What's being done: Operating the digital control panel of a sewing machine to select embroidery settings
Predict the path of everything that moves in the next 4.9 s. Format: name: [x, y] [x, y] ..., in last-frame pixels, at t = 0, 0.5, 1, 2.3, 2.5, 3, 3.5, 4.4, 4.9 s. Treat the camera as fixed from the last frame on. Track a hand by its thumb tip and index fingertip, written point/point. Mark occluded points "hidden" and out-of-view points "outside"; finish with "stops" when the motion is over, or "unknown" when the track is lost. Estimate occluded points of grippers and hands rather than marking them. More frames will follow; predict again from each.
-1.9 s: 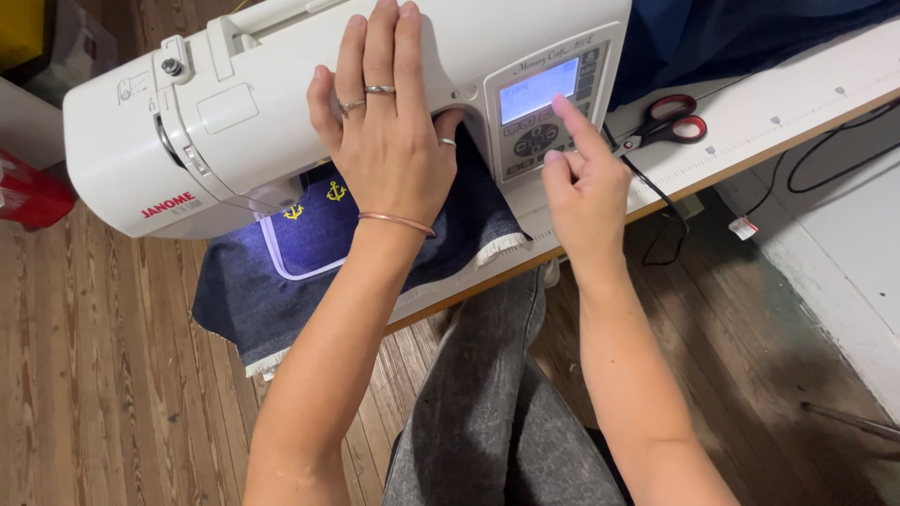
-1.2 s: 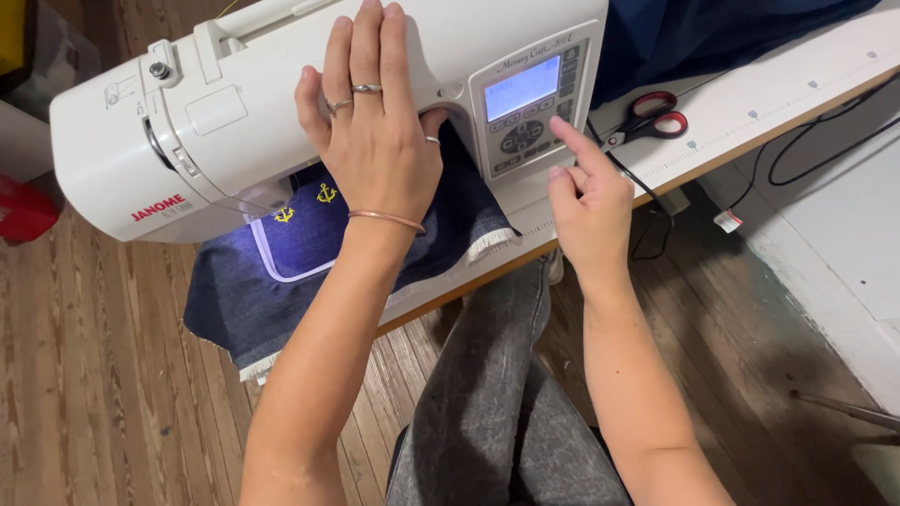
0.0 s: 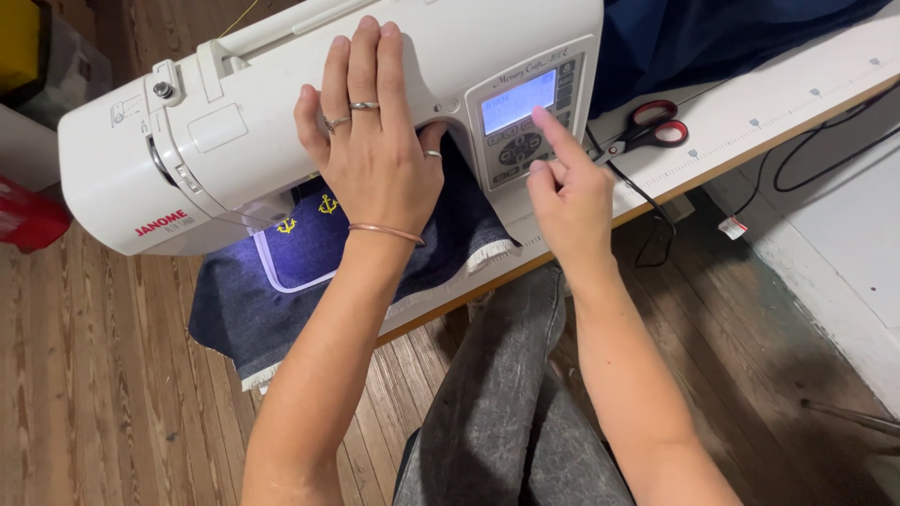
right hand: [543, 164]/[534, 111] [554, 191]/[542, 144] [546, 192]/[536, 141] [515, 192]/[499, 139] [515, 194]/[501, 140] [511, 189]/[496, 133] [505, 179]/[492, 119] [558, 201]/[553, 145] [556, 203]/[551, 146]

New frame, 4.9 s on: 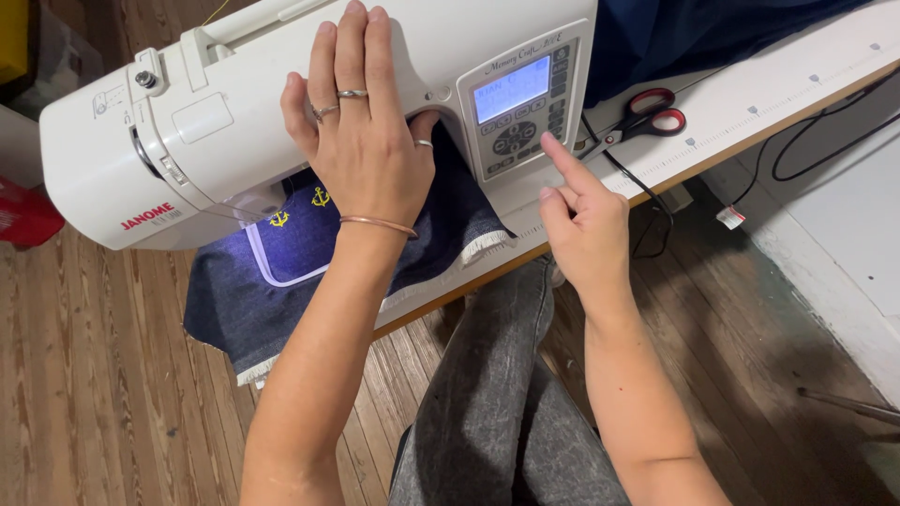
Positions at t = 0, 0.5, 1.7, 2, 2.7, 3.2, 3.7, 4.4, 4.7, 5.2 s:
right hand: [551, 193]/[546, 135] [555, 173]/[552, 108] [549, 178]/[540, 119] [539, 174]/[536, 109] [540, 168]/[536, 103] [544, 168]/[537, 110] [520, 174]/[510, 118] [496, 168]/[484, 107] [503, 174]/[488, 112] [520, 177]/[504, 121]

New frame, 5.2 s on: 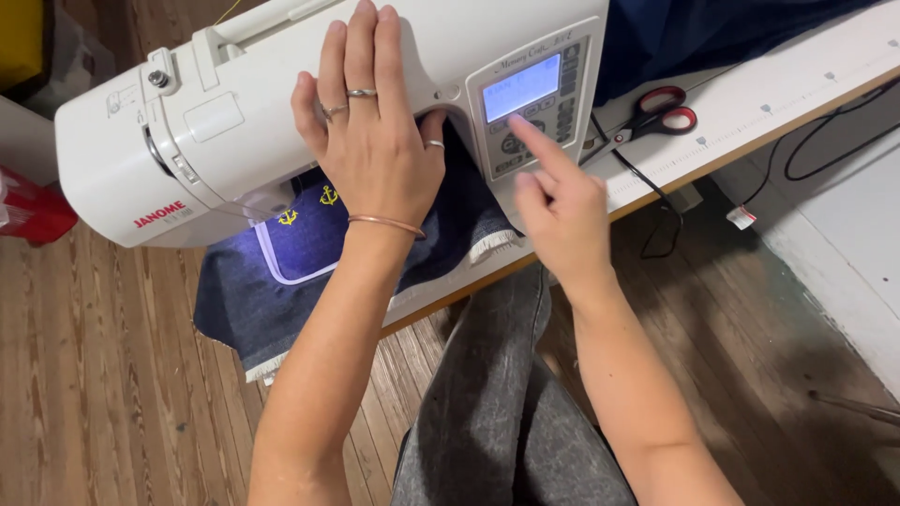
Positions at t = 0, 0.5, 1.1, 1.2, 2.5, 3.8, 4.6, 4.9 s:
right hand: [529, 177]/[514, 120] [536, 181]/[523, 126] [536, 199]/[519, 146] [546, 198]/[530, 148] [565, 177]/[553, 126] [533, 173]/[517, 116] [547, 159]/[537, 101] [517, 173]/[502, 124]

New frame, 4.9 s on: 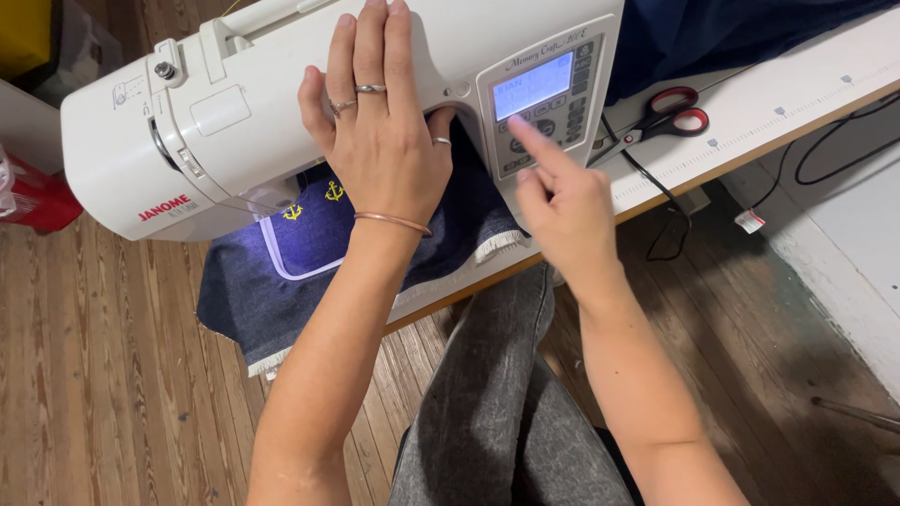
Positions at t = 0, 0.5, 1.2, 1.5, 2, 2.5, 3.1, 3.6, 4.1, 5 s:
right hand: [526, 172]/[512, 121] [526, 172]/[505, 113] [547, 185]/[533, 130] [555, 165]/[546, 117] [553, 169]/[535, 112] [539, 173]/[529, 117] [559, 185]/[543, 127] [553, 161]/[542, 103] [571, 220]/[561, 168] [420, 364]/[433, 374]

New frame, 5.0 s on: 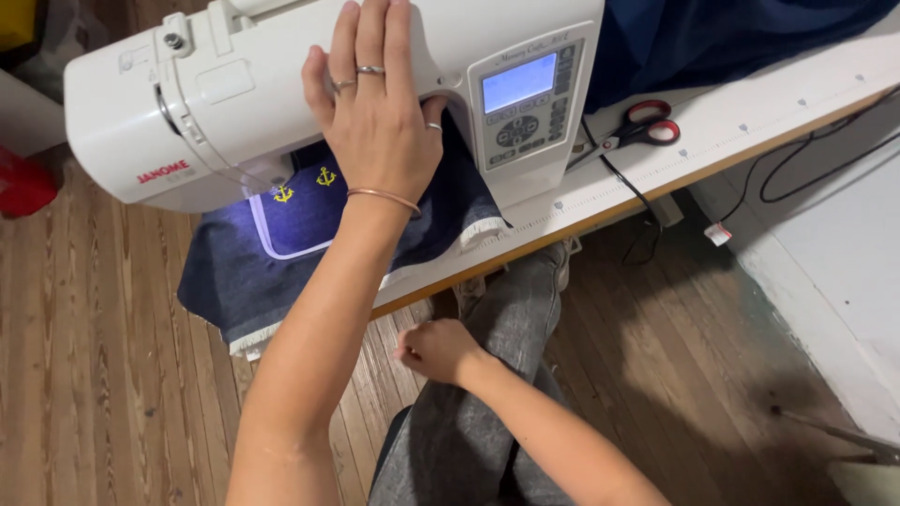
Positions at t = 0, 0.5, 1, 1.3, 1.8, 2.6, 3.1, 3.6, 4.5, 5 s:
right hand: [402, 348]/[415, 360] [403, 355]/[401, 365] [375, 362]/[385, 376] [373, 366]/[368, 374] [537, 185]/[543, 140] [551, 175]/[570, 115] [553, 157]/[578, 94] [561, 156]/[576, 95] [533, 157]/[534, 106] [472, 272]/[459, 269]

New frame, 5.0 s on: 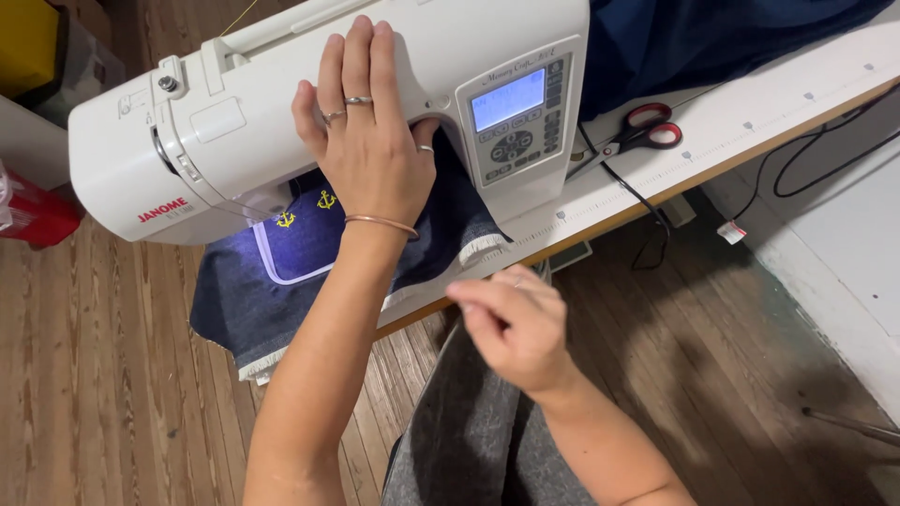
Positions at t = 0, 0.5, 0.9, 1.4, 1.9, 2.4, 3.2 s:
right hand: [467, 297]/[453, 295] [491, 289]/[484, 285] [506, 285]/[497, 279] [524, 225]/[514, 213] [536, 195]/[527, 186] [527, 195]/[519, 188] [503, 181]/[546, 105]

